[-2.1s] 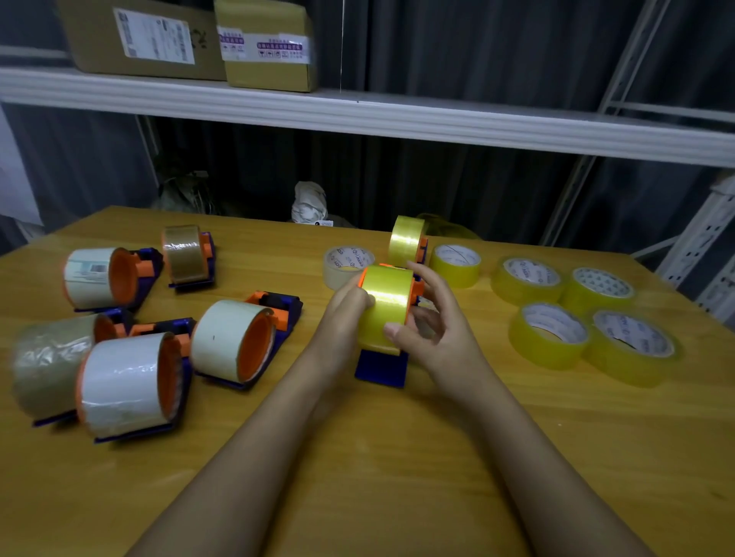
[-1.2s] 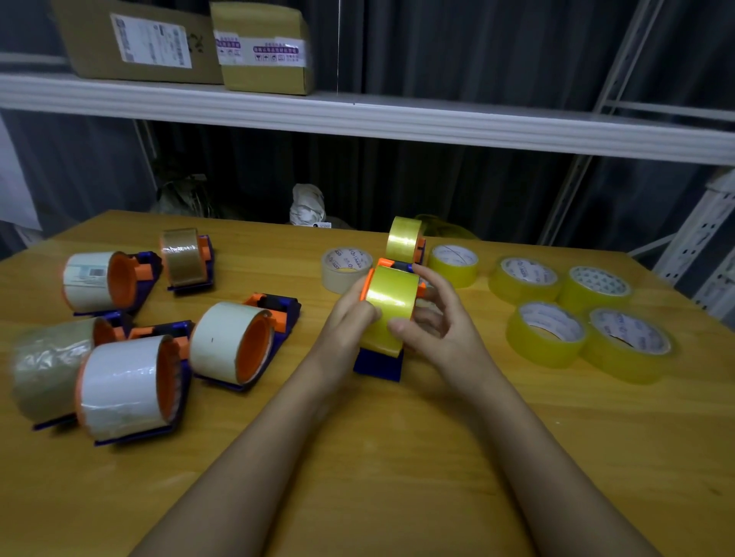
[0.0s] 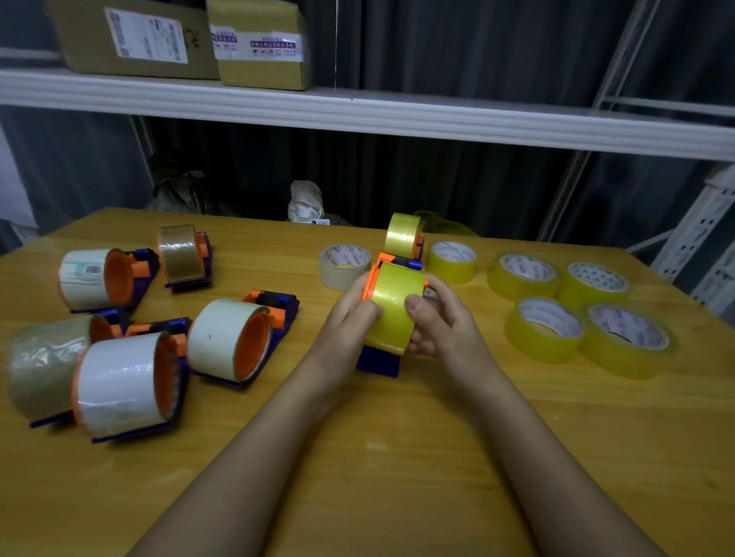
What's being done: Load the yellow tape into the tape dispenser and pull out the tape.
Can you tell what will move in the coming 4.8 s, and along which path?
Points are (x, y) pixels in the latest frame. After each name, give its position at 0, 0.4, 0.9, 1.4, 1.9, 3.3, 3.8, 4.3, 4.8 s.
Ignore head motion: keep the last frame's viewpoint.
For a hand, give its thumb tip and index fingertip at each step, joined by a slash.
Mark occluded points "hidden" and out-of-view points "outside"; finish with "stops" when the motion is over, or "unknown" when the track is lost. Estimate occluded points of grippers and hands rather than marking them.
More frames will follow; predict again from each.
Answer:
yellow tape roll: (393, 307) (388, 308) (390, 307) (390, 309) (389, 308) (389, 357) (389, 357) (379, 315) (384, 310)
orange and blue tape dispenser: (387, 320) (385, 324) (386, 322) (386, 326) (385, 324) (370, 309) (369, 310) (368, 330) (378, 327)
left hand: (391, 307)/(408, 277) (380, 296)/(408, 277) (377, 293)/(408, 280) (379, 305)/(411, 280) (380, 273)/(409, 286) (394, 295)/(392, 352) (391, 295)/(373, 347) (383, 284)/(399, 298) (380, 303)/(409, 285)
right hand: (399, 299)/(403, 271) (396, 302)/(405, 270) (401, 306)/(407, 266) (403, 300)/(410, 269) (397, 306)/(404, 267) (386, 346)/(398, 316) (402, 339)/(401, 321) (380, 328)/(384, 286) (380, 332)/(394, 272)

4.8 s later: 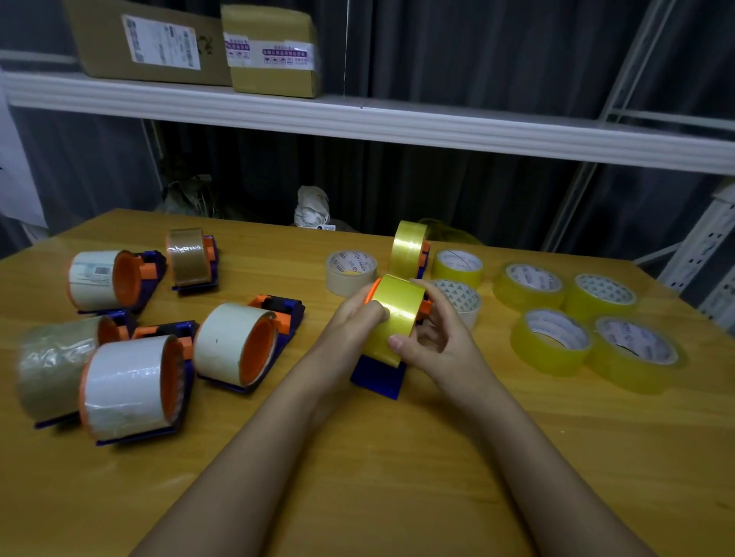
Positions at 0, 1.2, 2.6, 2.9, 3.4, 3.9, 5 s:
yellow tape roll: (392, 318) (384, 315) (385, 310) (385, 309) (387, 310) (391, 308) (403, 304)
orange and blue tape dispenser: (386, 335) (385, 331) (386, 329) (386, 329) (388, 330) (389, 328) (370, 309)
left hand: (388, 311)/(417, 294) (393, 294)/(409, 290) (382, 318)/(412, 285) (375, 315)/(402, 282) (376, 323)/(404, 283) (374, 313)/(403, 279) (423, 328)/(427, 301)
right hand: (387, 341)/(402, 281) (381, 342)/(415, 263) (403, 316)/(412, 268) (403, 314)/(410, 269) (405, 313)/(410, 270) (409, 307)/(413, 269) (418, 306)/(410, 293)

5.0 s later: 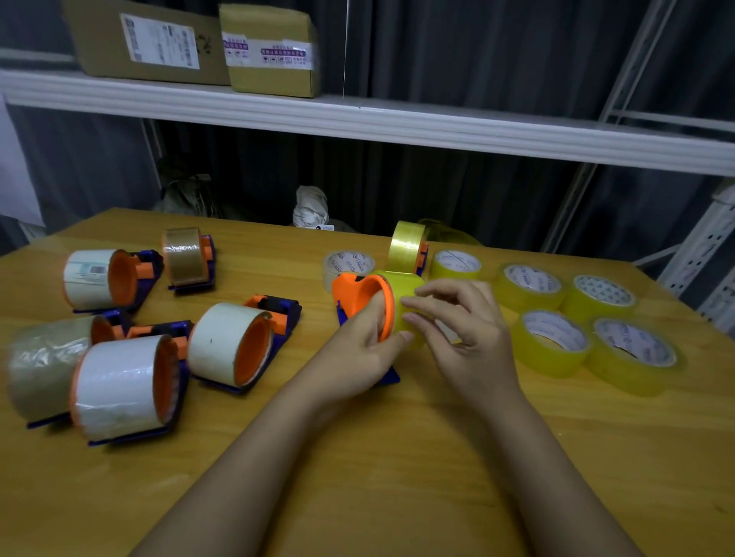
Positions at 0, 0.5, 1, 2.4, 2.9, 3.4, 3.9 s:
yellow tape roll: (399, 306) (397, 320) (399, 329) (362, 316) (380, 313) (451, 282) (418, 321)
orange and blue tape dispenser: (365, 310) (357, 313) (367, 314) (396, 337) (387, 335) (343, 298) (338, 296)
left hand: (418, 330)/(422, 302) (413, 340)/(411, 319) (414, 319)/(411, 320) (335, 265)/(371, 294) (359, 268)/(397, 294) (282, 248)/(311, 266) (287, 244)/(323, 271)
right hand: (413, 307)/(405, 294) (415, 313)/(409, 315) (423, 309)/(416, 310) (445, 303)/(428, 272) (362, 363)/(412, 260) (425, 323)/(470, 247) (416, 331)/(447, 249)

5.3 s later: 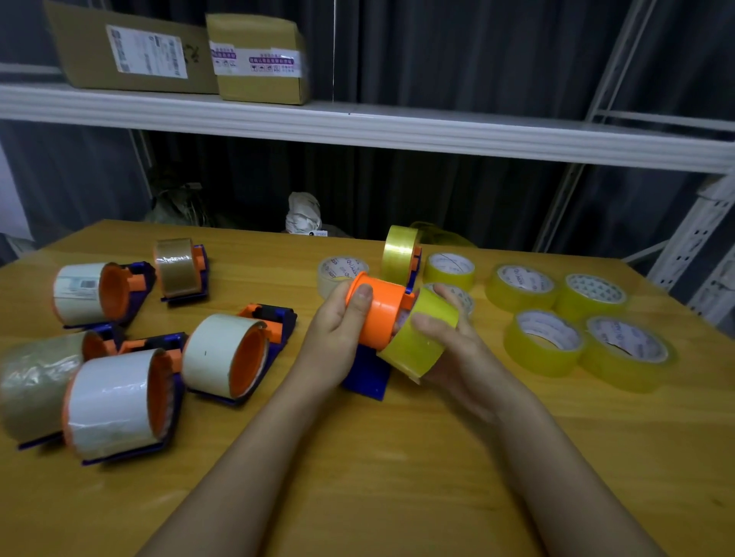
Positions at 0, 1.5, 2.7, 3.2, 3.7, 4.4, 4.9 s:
yellow tape roll: (419, 334) (410, 334) (386, 331) stops
orange and blue tape dispenser: (374, 325) (392, 352) (358, 316) (354, 314) (349, 311) stops
left hand: (368, 287)/(384, 293) (430, 360)/(425, 307) (387, 303)/(393, 328) (383, 303)/(388, 334) (375, 294)/(378, 319) (377, 297)/(377, 328) (379, 301)/(381, 321)
right hand: (406, 314)/(417, 283) (444, 278)/(402, 318) (399, 323)/(397, 315) (397, 328)/(396, 312) (391, 333)/(390, 315) (395, 322)/(393, 319) (400, 319)/(395, 313)

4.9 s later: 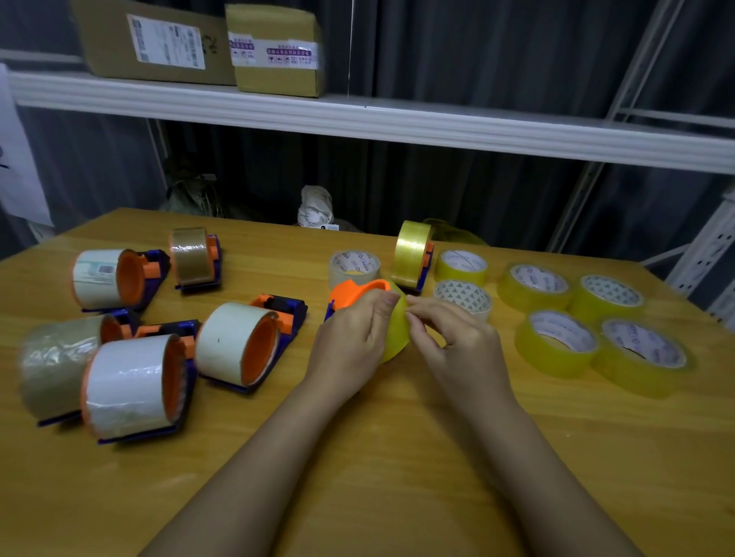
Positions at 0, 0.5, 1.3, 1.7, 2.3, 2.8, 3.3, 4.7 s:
left hand: (392, 295)/(392, 315) (388, 288)/(388, 315) (387, 286)/(386, 321) (387, 287)/(391, 308) (392, 279)/(395, 301) (386, 285)/(394, 313) (391, 285)/(397, 318) (386, 275)/(397, 313)

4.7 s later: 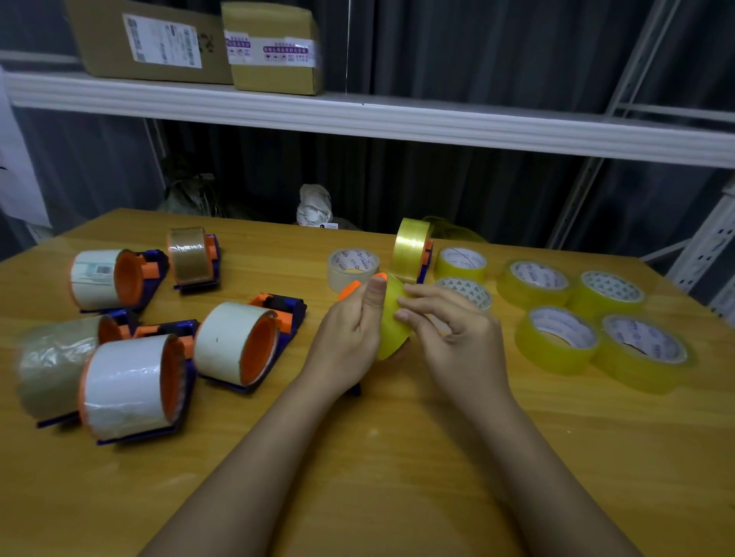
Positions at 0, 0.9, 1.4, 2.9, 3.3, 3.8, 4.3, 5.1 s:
yellow tape roll: (390, 317) (404, 330) (406, 331) (409, 323) (411, 319) (404, 309) stops
orange and blue tape dispenser: (358, 306) (371, 309) (373, 310) (379, 312) (388, 321) (386, 324) stops
left hand: (384, 273)/(396, 311) (422, 336)/(412, 301) (420, 339)/(412, 309) (430, 317)/(425, 296) (422, 309)/(420, 281) (406, 298)/(413, 276) (406, 293)/(413, 279) (410, 296)/(418, 279)
right hand: (402, 308)/(398, 297) (422, 310)/(418, 310) (426, 313)/(427, 317) (433, 297)/(430, 301) (438, 293)/(433, 296) (414, 314)/(417, 293) (422, 299)/(420, 296) (424, 303)/(423, 302)

